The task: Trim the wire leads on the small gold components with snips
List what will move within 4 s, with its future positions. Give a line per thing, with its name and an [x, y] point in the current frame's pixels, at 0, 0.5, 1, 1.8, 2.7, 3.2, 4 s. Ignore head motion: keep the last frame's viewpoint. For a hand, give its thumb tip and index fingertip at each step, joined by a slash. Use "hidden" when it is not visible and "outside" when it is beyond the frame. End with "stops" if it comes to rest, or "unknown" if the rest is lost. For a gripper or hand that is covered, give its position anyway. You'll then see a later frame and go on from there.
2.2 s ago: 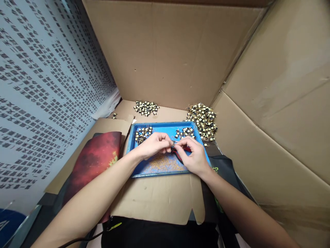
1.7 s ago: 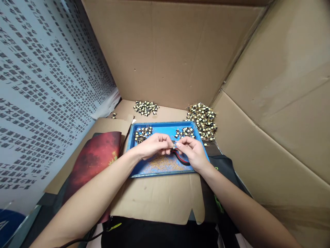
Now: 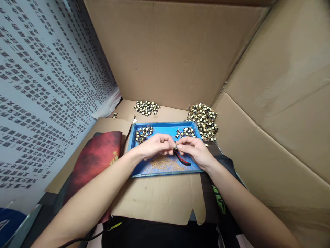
red-handled pliers: [180, 156] [175, 148] [176, 152] [182, 147] [182, 140] stops
small gold component: [175, 147] [171, 136] [171, 135] [166, 131] [166, 131] [169, 134] [171, 134]
left hand: [176, 147]/[173, 149] [174, 138]/[168, 136] [174, 142]/[173, 131] [173, 137]/[168, 129] [173, 137]/[167, 129] [175, 139]/[170, 135] [171, 134]/[173, 132]
right hand: [177, 146]/[176, 145] [175, 153]/[177, 147] [175, 153]/[178, 151] [178, 151]/[183, 148] [180, 142]/[177, 139] stops

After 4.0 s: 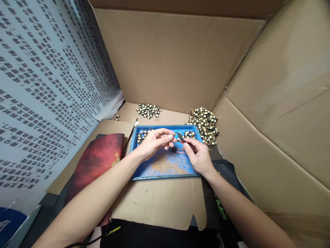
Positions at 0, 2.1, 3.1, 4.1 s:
red-handled pliers: [185, 143] [194, 137] [184, 145] [185, 144]
left hand: [173, 137]/[175, 135] [175, 139]/[168, 137] [174, 144]/[173, 146] [175, 143]/[176, 144]
right hand: [183, 144]/[179, 142] [191, 137]/[186, 136] [182, 148]/[179, 143] [183, 145]/[179, 142]

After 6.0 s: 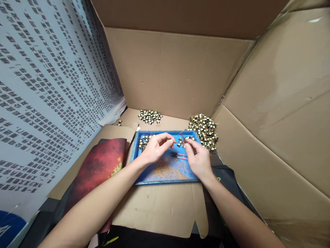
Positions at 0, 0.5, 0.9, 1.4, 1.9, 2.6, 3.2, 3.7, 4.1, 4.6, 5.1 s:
red-handled pliers: [187, 145] [186, 146] [188, 146] [190, 155] [192, 156] [192, 155] [191, 154] [192, 154] [191, 153] [191, 153] [190, 155]
small gold component: [173, 141] [172, 141] [171, 138] [178, 150] [179, 150] [178, 149] [178, 149] [178, 151] [178, 150] [178, 148] [173, 141]
left hand: [174, 142]/[174, 144] [174, 144]/[176, 142] [171, 137]/[174, 138] [180, 150]/[179, 155] [179, 152]/[182, 149] [179, 153]/[180, 147] [179, 152]/[179, 147] [181, 155]/[179, 157] [181, 154]/[178, 157] [181, 153]/[179, 154] [173, 143]/[172, 143]
right hand: [190, 142]/[186, 140] [183, 148]/[181, 144] [182, 148]/[182, 150] [178, 155]/[178, 147] [182, 154]/[179, 147] [181, 153]/[180, 151] stops

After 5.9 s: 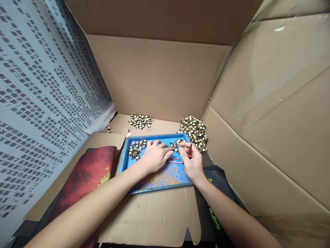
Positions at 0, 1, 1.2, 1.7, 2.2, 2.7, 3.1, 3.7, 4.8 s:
red-handled pliers: [190, 151] [187, 151] [188, 151] [187, 152] [171, 162] [171, 171] stops
small gold component: hidden [168, 151] [168, 151] [166, 146] [163, 141] [170, 154] [171, 153] [171, 153] [169, 160]
left hand: [173, 154]/[174, 151] [149, 145]/[154, 147] [151, 132]/[153, 129] [170, 150]/[168, 152] [168, 142]/[166, 137] [172, 158]/[172, 145] [168, 155]/[174, 151] [168, 155]/[174, 150] [168, 159]/[164, 168]
right hand: [180, 149]/[178, 146] [178, 150]/[175, 150] [178, 150]/[175, 150] [177, 151]/[175, 151] [164, 168]/[163, 161] [173, 155]/[169, 156] [173, 155]/[170, 157] [172, 154]/[173, 158] [172, 159]/[173, 162]

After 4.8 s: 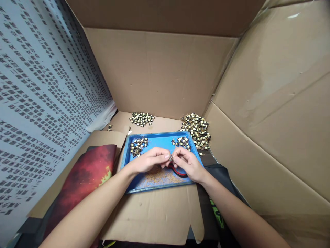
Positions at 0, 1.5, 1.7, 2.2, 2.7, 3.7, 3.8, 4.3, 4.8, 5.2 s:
red-handled pliers: [175, 170] [175, 170] [175, 170] [175, 170] [175, 170] [170, 165] [170, 165] [179, 151] [175, 151] [176, 152]
small gold component: [171, 158] [172, 160] [172, 159] [174, 161] [175, 164] hidden hidden [165, 144] [167, 146] [167, 146]
left hand: [171, 157]/[167, 167] [173, 159]/[171, 167] [174, 159]/[171, 167] [176, 158]/[171, 167] [176, 159]/[172, 168] [166, 147]/[160, 160] [166, 147]/[162, 160] [165, 144]/[167, 150] [167, 147]/[168, 154] [168, 148]/[169, 155]
right hand: [174, 157]/[175, 160] [174, 159]/[174, 165] [173, 160]/[175, 166] [174, 158]/[176, 165] [175, 157]/[177, 166] [172, 169]/[173, 164] [172, 169]/[174, 164] [181, 147]/[176, 149] [176, 151]/[175, 156] [176, 152]/[176, 157]

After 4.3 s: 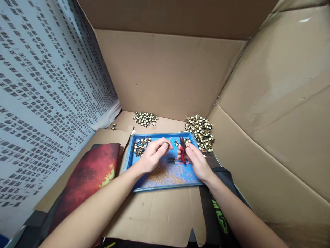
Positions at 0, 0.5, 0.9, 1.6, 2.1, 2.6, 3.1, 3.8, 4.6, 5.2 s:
left hand: [169, 145]/[171, 150] [171, 147]/[171, 154] [172, 148]/[172, 155] [170, 146]/[168, 155] [166, 142]/[168, 149] [172, 147]/[173, 154] [173, 148]/[174, 154] [175, 150]/[174, 157] stops
right hand: [185, 148]/[180, 150] [179, 152]/[178, 157] [179, 153]/[179, 157] [179, 151]/[178, 158] [183, 149]/[181, 153] [181, 152]/[178, 155] [181, 152]/[179, 156] stops

